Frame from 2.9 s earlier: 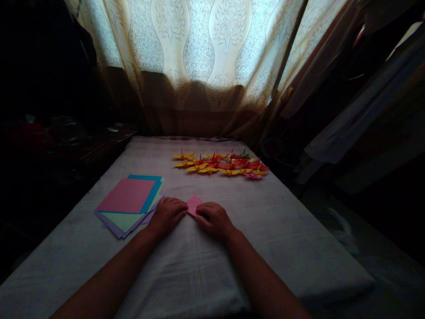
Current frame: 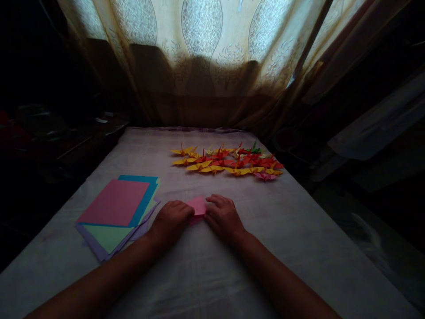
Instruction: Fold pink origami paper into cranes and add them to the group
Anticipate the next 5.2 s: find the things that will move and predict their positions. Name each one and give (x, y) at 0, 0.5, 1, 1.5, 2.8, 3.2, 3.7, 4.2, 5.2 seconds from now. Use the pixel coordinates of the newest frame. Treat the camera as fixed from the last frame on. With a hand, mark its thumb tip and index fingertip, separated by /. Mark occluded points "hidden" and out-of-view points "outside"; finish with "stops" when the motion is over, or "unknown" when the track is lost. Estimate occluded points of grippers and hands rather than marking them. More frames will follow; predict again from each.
left hand: (190, 215)/(190, 219) (190, 209)/(190, 208) (191, 209)/(192, 212) (191, 211)/(190, 213) (187, 213)/(194, 212) (196, 223)/(198, 215) (192, 222)/(197, 213) (195, 222)/(199, 214) (194, 221)/(197, 218)
right hand: (206, 215)/(205, 214) (206, 210)/(206, 212) (206, 209)/(208, 212) (206, 209)/(202, 210) (208, 210)/(206, 206) (210, 211)/(198, 198) (208, 201)/(205, 198) (211, 210)/(206, 208) (204, 208)/(204, 209)

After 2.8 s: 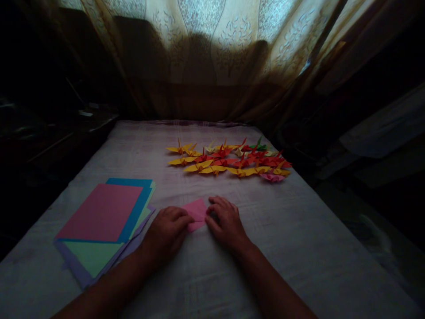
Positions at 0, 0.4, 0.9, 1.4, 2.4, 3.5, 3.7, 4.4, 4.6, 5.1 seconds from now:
left hand: (185, 224)/(193, 222) (195, 234)/(198, 224) (192, 233)/(197, 222) (195, 233)/(199, 223) (193, 233)/(197, 228) (185, 241)/(200, 232) (186, 242)/(200, 231) (180, 240)/(196, 240) (181, 244)/(196, 240) (184, 240)/(194, 243)
right hand: (209, 217)/(206, 213) (212, 218)/(198, 204) (210, 207)/(205, 203) (213, 218)/(207, 216) (205, 216)/(205, 217) (205, 214)/(205, 214) (201, 221)/(206, 213) (210, 210)/(206, 211) (210, 211)/(202, 205) (211, 209)/(204, 202)

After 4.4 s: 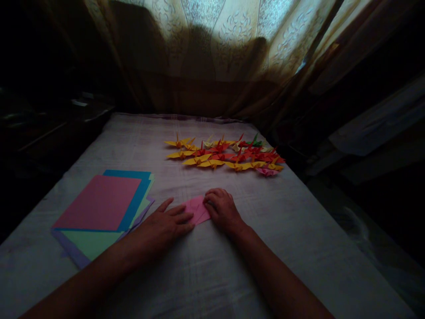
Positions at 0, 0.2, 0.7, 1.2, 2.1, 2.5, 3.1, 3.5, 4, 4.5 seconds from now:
small folded pink origami paper: (197, 210) (198, 210) (198, 210) (197, 210) (198, 204) (202, 201) (200, 211) (200, 207) stops
left hand: (180, 230)/(195, 229) (180, 234)/(194, 230) (184, 230)/(193, 232) (186, 223)/(193, 227) (191, 229)/(199, 218) (188, 220)/(192, 219) (191, 224)/(196, 221) (200, 222)/(197, 223) (195, 213)/(194, 210) (195, 220)/(201, 216)
right hand: (208, 202)/(204, 203) (208, 203)/(201, 197) (209, 201)/(202, 194) (211, 213)/(206, 206) (207, 207)/(204, 193) (208, 206)/(204, 207) (209, 219)/(206, 218) (206, 218)/(204, 219) (211, 210)/(212, 215) (211, 210)/(212, 213)

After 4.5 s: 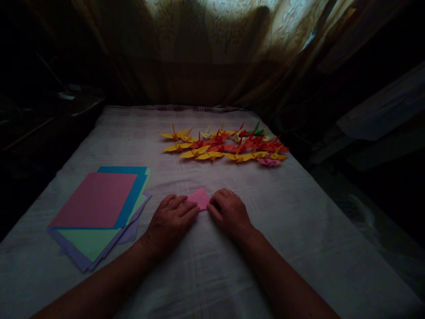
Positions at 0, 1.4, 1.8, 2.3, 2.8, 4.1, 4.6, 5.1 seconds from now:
left hand: (193, 214)/(199, 210) (190, 225)/(190, 218) (193, 224)/(196, 214) (191, 217)/(194, 202) (191, 211)/(195, 203) (195, 219)/(198, 216) (191, 219)/(197, 217) (188, 222)/(197, 219)
right hand: (210, 203)/(211, 206) (214, 204)/(210, 199) (214, 205)/(207, 197) (216, 199)/(209, 192) (212, 207)/(204, 206) (203, 205)/(206, 208) (208, 202)/(206, 203) (203, 203)/(204, 203)

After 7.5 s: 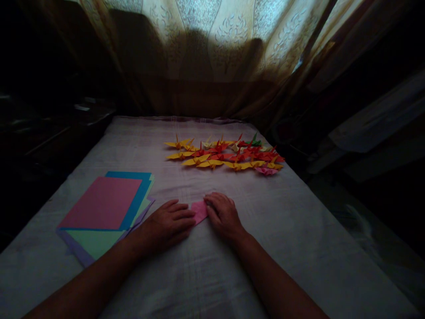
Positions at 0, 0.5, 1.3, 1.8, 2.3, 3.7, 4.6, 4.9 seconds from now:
left hand: (188, 231)/(196, 224) (187, 220)/(194, 220) (191, 223)/(194, 220) (190, 223)/(186, 225) (188, 216)/(186, 219) (185, 219)/(190, 213) (182, 213)/(186, 202) (186, 217)/(189, 203)
right hand: (210, 207)/(203, 200) (211, 211)/(206, 207) (197, 224)/(195, 216) (197, 217)/(198, 218) (198, 211)/(200, 215) (201, 214)/(196, 205) (209, 209)/(209, 205) (209, 207)/(209, 201)

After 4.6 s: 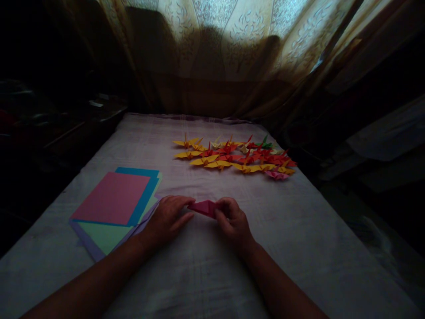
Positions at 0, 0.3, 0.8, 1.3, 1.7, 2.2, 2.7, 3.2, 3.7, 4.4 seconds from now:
left hand: (189, 213)/(193, 202) (193, 217)/(196, 204) (195, 220)/(199, 203) (194, 214)/(196, 198) (190, 210)/(195, 195) (189, 214)/(195, 217) (188, 214)/(195, 218) (187, 208)/(189, 209) (189, 208)/(189, 209) (199, 224)/(205, 213)
right hand: (217, 211)/(217, 206) (217, 209)/(216, 203) (212, 214)/(211, 210) (210, 215)/(209, 211) (212, 214)/(209, 211) (205, 221)/(204, 207) (208, 221)/(206, 207) (210, 214)/(205, 212) (209, 215)/(204, 216) (211, 214)/(208, 217)

